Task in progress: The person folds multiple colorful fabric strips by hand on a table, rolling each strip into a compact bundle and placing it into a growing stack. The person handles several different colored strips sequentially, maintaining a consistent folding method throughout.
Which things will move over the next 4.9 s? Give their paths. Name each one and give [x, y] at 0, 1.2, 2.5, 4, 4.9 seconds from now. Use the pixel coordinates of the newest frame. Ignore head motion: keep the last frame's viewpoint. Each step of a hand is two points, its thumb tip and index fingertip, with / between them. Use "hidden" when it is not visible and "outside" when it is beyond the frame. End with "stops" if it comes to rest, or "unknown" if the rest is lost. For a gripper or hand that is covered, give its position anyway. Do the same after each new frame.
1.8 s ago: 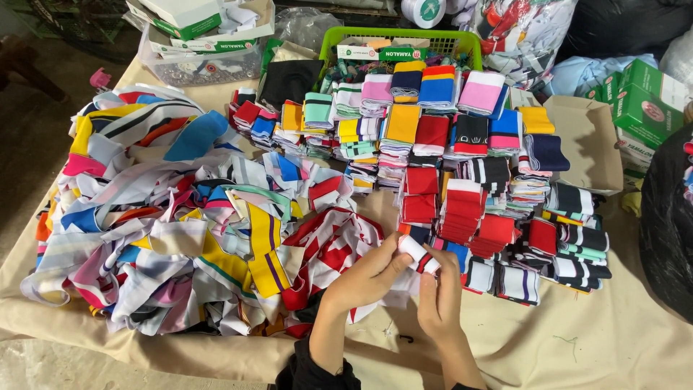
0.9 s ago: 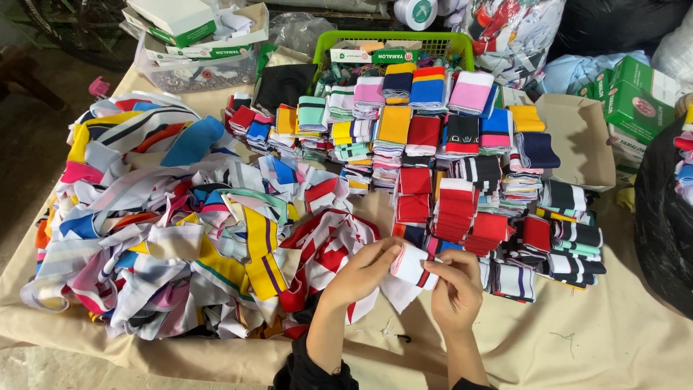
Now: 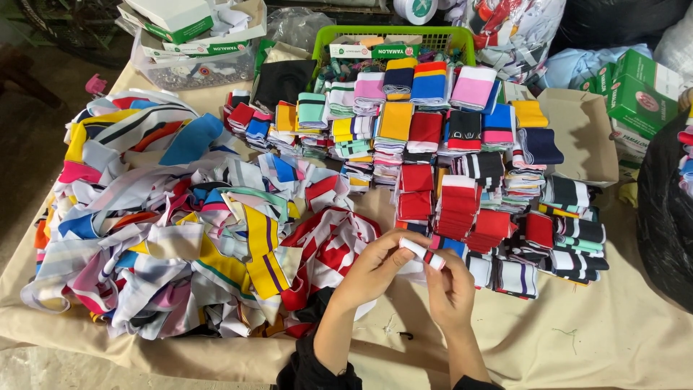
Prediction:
white fabric strip with red and black stripe: [422, 255] [418, 249] [429, 254] [518, 275] [516, 279]
left hand: [412, 249]/[430, 242] [413, 250]/[421, 237] [416, 248]/[419, 223] [402, 235]/[406, 216] [352, 235]/[350, 227]
right hand: [430, 265]/[426, 255] [427, 262]/[439, 226] [439, 254]/[433, 247] [504, 284]/[529, 264] [528, 280]/[524, 272]

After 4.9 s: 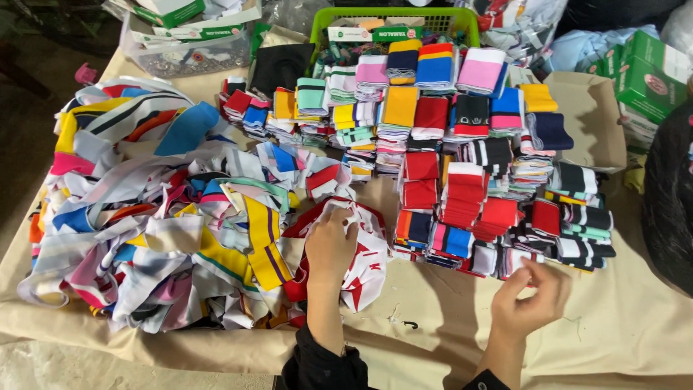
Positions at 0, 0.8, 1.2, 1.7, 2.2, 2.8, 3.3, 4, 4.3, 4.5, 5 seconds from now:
yellow fabric strip with purple stripe: [265, 245] [264, 244] [291, 228] [365, 308] [408, 296] [401, 301] [413, 291] [392, 287] [394, 304] [416, 300] [429, 291]
left hand: [352, 225]/[350, 216] [296, 214]/[261, 205] [339, 209]/[329, 185] [398, 287]/[416, 279] [399, 312]/[416, 262] [395, 299]/[370, 290] [383, 286]/[380, 285] [348, 255]/[358, 253] [410, 275]/[404, 279] [399, 273]/[406, 273] [378, 256]/[389, 254]
right hand: [531, 268]/[527, 260] [395, 284]/[387, 279] [396, 283]/[385, 279] [388, 296]/[382, 266] [446, 275]/[440, 274] [411, 294]/[400, 285] [433, 283]/[451, 299] [409, 292]/[420, 317] [403, 281]/[404, 272] [442, 291]/[438, 299] [475, 294]/[460, 283]

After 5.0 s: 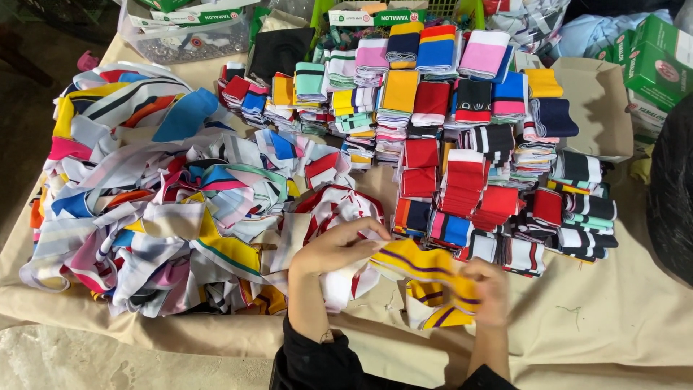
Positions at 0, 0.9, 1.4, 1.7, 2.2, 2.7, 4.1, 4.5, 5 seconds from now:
yellow fabric strip with purple stripe: [431, 278] [420, 296] [408, 286] [411, 287] [416, 281] [413, 263] [410, 280] [411, 284] [407, 247]
left hand: [379, 244]/[390, 242] [379, 265]/[361, 260] [400, 258]/[398, 258] [399, 256]/[399, 254] [397, 262]/[404, 250] [398, 233]/[407, 219] [414, 258]/[426, 246] [421, 262]/[433, 250] [397, 225]/[394, 182]
right hand: [477, 283]/[463, 272] [433, 265]/[420, 262] [413, 278]/[410, 261] [407, 276]/[413, 266] [427, 271]/[440, 275] [419, 263]/[420, 257] [425, 261]/[429, 244] [423, 269]/[425, 266] [419, 219]/[417, 208]

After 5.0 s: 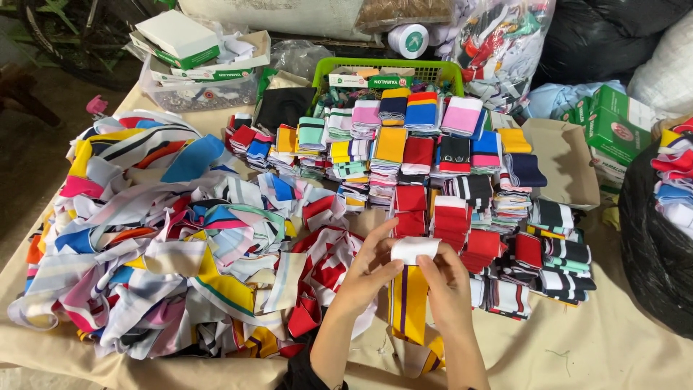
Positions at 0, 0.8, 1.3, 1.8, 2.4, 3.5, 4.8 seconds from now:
yellow fabric strip with purple stripe: [410, 284] [413, 297] [416, 299] [413, 280] [412, 291] [423, 288] [420, 298]
left hand: [402, 262]/[398, 223] [403, 263]/[414, 258] [416, 270]/[424, 267] [406, 256]/[416, 258] [405, 259]/[419, 260] [418, 270]/[432, 265] [421, 272]/[424, 279]
right hand: [420, 257]/[418, 247] [433, 278]/[427, 262] [440, 273]/[431, 268] [423, 285]/[440, 245] [427, 276]/[422, 262] [433, 279]/[432, 255] [447, 277]/[425, 275]

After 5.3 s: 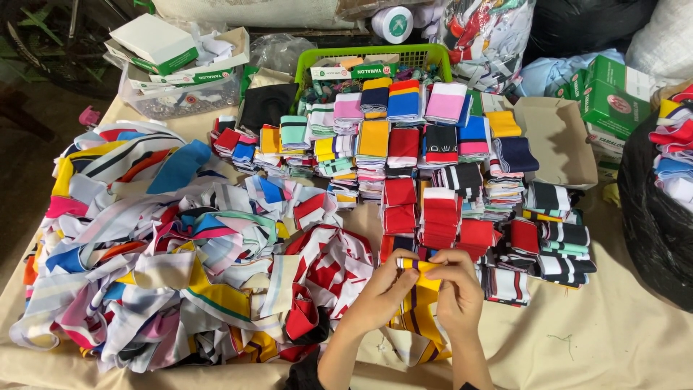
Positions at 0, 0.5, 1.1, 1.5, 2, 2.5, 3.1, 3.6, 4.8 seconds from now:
yellow fabric strip with purple stripe: [418, 295] [425, 292] [419, 293] [420, 291] [407, 284] [407, 284] [418, 282] [412, 282] [402, 281]
left hand: [416, 269]/[422, 266] [409, 278]/[426, 260] [396, 263]/[416, 265] [401, 262]/[412, 260] [383, 253]/[392, 253] [386, 254]/[394, 257] [395, 253]/[392, 275] [399, 260]/[404, 252] [386, 248]/[392, 261]
right hand: [445, 272]/[426, 276] [451, 272]/[444, 277] [441, 275]/[438, 287] [446, 274]/[430, 248] [418, 280]/[426, 244] [410, 276]/[415, 263] [423, 271]/[436, 256] [426, 271]/[429, 255] [413, 277]/[417, 258]

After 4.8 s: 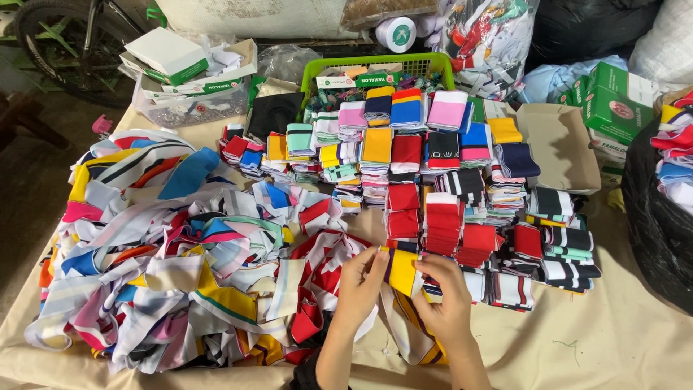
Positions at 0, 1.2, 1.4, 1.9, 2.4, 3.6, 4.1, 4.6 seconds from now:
yellow fabric strip with purple stripe: [403, 286] [416, 302] [414, 303] [408, 304] [412, 296] [412, 299] [416, 291] [419, 299]
left hand: [387, 253]/[393, 266] [418, 295]/[417, 274] [411, 290]/[408, 282] [403, 275]/[405, 278] [417, 296]/[416, 275] [407, 269]/[412, 261] [405, 268]/[412, 259] [404, 278]/[419, 268]
right hand: [414, 282]/[418, 263] [426, 285]/[429, 278] [430, 290]/[418, 284] [422, 288]/[414, 286] [416, 279]/[421, 268] [420, 277]/[414, 271] [427, 278]/[422, 274] [450, 280]/[433, 286]

